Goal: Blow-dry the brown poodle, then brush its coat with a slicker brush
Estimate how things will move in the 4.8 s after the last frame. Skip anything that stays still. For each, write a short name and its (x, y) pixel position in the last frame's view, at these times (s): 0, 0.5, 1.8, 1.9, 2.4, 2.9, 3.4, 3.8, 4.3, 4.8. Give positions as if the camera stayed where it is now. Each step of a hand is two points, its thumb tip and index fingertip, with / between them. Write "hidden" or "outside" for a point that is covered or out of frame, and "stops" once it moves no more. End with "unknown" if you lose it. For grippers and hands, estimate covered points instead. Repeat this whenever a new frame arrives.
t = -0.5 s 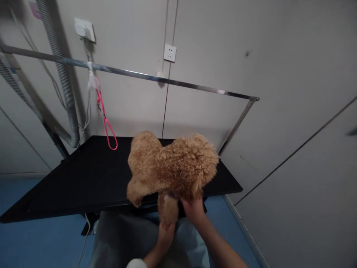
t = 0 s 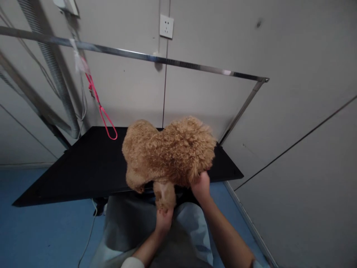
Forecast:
red-handled slicker brush: hidden (168, 188) (179, 175) (165, 199) (183, 178) (178, 173) (167, 196) (185, 172) (170, 183) (163, 199)
brown poodle: (166, 155) (159, 145) (159, 147) (159, 148) (156, 149) (150, 146) (157, 147) stops
left hand: (172, 199)/(170, 192) (171, 205)/(168, 206) (159, 216)/(155, 226) (160, 217)/(155, 227) (154, 215)/(155, 224) (161, 210)/(156, 211) (162, 210)/(161, 201) (164, 208)/(160, 200) (163, 211)/(160, 210) (160, 217)/(165, 222)
right hand: (184, 177)/(184, 171) (174, 178)/(174, 178) (175, 176)/(174, 176) (173, 179)/(173, 179) (175, 179)/(175, 179) (172, 178)/(173, 177) (173, 181)/(174, 180) (173, 179)/(173, 177) (173, 180)/(173, 177) (170, 184)/(169, 183)

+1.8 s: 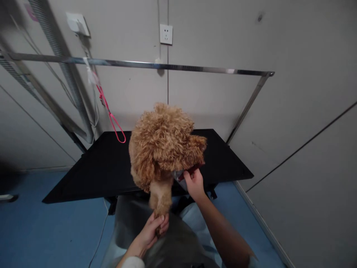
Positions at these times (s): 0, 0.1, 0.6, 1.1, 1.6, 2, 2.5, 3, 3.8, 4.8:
red-handled slicker brush: (183, 175) (170, 198) (187, 178) (181, 173) (171, 195) (189, 172) (174, 182) (168, 198) stops
brown poodle: (163, 149) (163, 150) (160, 151) (155, 148) (162, 149) (161, 151) (161, 151) (161, 151) (163, 147) (165, 148)
left hand: (165, 214)/(161, 224) (166, 215)/(162, 225) (160, 213)/(162, 222) (167, 209)/(162, 210) (169, 209)/(168, 201) (170, 208)/(167, 200) (169, 210)/(167, 209) (166, 215)/(171, 221) (150, 200)/(166, 209) (168, 204)/(167, 203)
right hand: (179, 176)/(178, 176) (177, 179)/(178, 179) (179, 178)/(179, 179) (176, 177)/(177, 177) (177, 180)/(178, 180) (177, 179)/(177, 177) (177, 179)/(177, 177) (174, 184)/(174, 183) (173, 179)/(174, 178) (171, 185)/(171, 182)

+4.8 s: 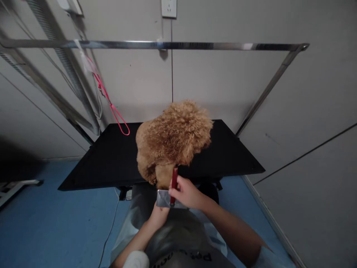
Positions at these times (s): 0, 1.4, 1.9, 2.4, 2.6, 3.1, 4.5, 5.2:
red-handled slicker brush: (170, 194) (170, 181) (155, 211) (177, 178) (164, 182) (158, 176) (168, 175) (157, 186)
brown poodle: (170, 142) (165, 145) (156, 142) (154, 144) (152, 141) (152, 132) (144, 146) (148, 143)
left hand: (173, 199)/(172, 198) (141, 218)/(140, 235) (126, 225)/(128, 245) (133, 230)/(135, 249) (137, 236)/(137, 253) (151, 196)/(150, 187) (141, 228)/(131, 233) (136, 229)/(137, 228)
right hand: (175, 181)/(175, 179) (173, 179)/(173, 178) (165, 193)/(167, 190) (177, 173)/(174, 171) (165, 175)/(163, 172) (157, 166)/(158, 165) (165, 184)/(166, 182) (165, 179)/(167, 178)

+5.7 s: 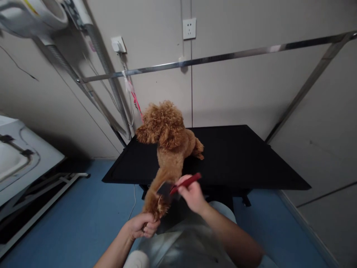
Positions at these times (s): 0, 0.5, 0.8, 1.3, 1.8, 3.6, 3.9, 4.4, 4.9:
red-handled slicker brush: (177, 187) (195, 175) (192, 170) (188, 171) (173, 192) (193, 152) (179, 181) (172, 194) (190, 204)
left hand: (153, 223)/(147, 223) (152, 218)/(151, 217) (153, 216)/(155, 214) (161, 214)/(155, 220) (160, 219)/(169, 211) (166, 212)/(168, 212) (166, 216)/(168, 212) (168, 213)/(168, 208) (182, 205)/(176, 181)
right hand: (181, 179)/(183, 177) (189, 180)/(191, 179) (187, 172)/(188, 171) (187, 174)/(188, 173) (178, 185)/(179, 183) (190, 154)/(190, 156) (183, 174)/(185, 175) (181, 176)/(182, 176) (177, 194)/(181, 199)

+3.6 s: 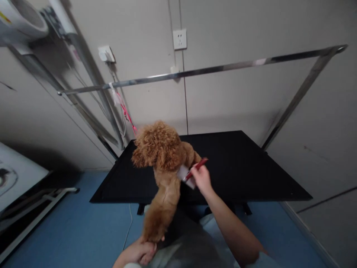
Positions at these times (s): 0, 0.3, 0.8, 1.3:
red-handled slicker brush: (191, 172) (176, 209) (169, 226) (190, 234)
brown poodle: (165, 162) (164, 160) (165, 159) (172, 158)
left hand: (163, 245)/(165, 243) (162, 251)/(164, 244) (165, 248)/(165, 240) (180, 234)/(173, 204)
right hand: (188, 175)/(188, 176) (181, 199)/(183, 200) (179, 202)/(180, 201) (175, 222)/(179, 229)

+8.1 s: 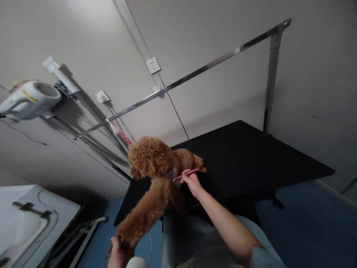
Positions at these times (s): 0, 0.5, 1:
red-handled slicker brush: (181, 176) (172, 195) (179, 176)

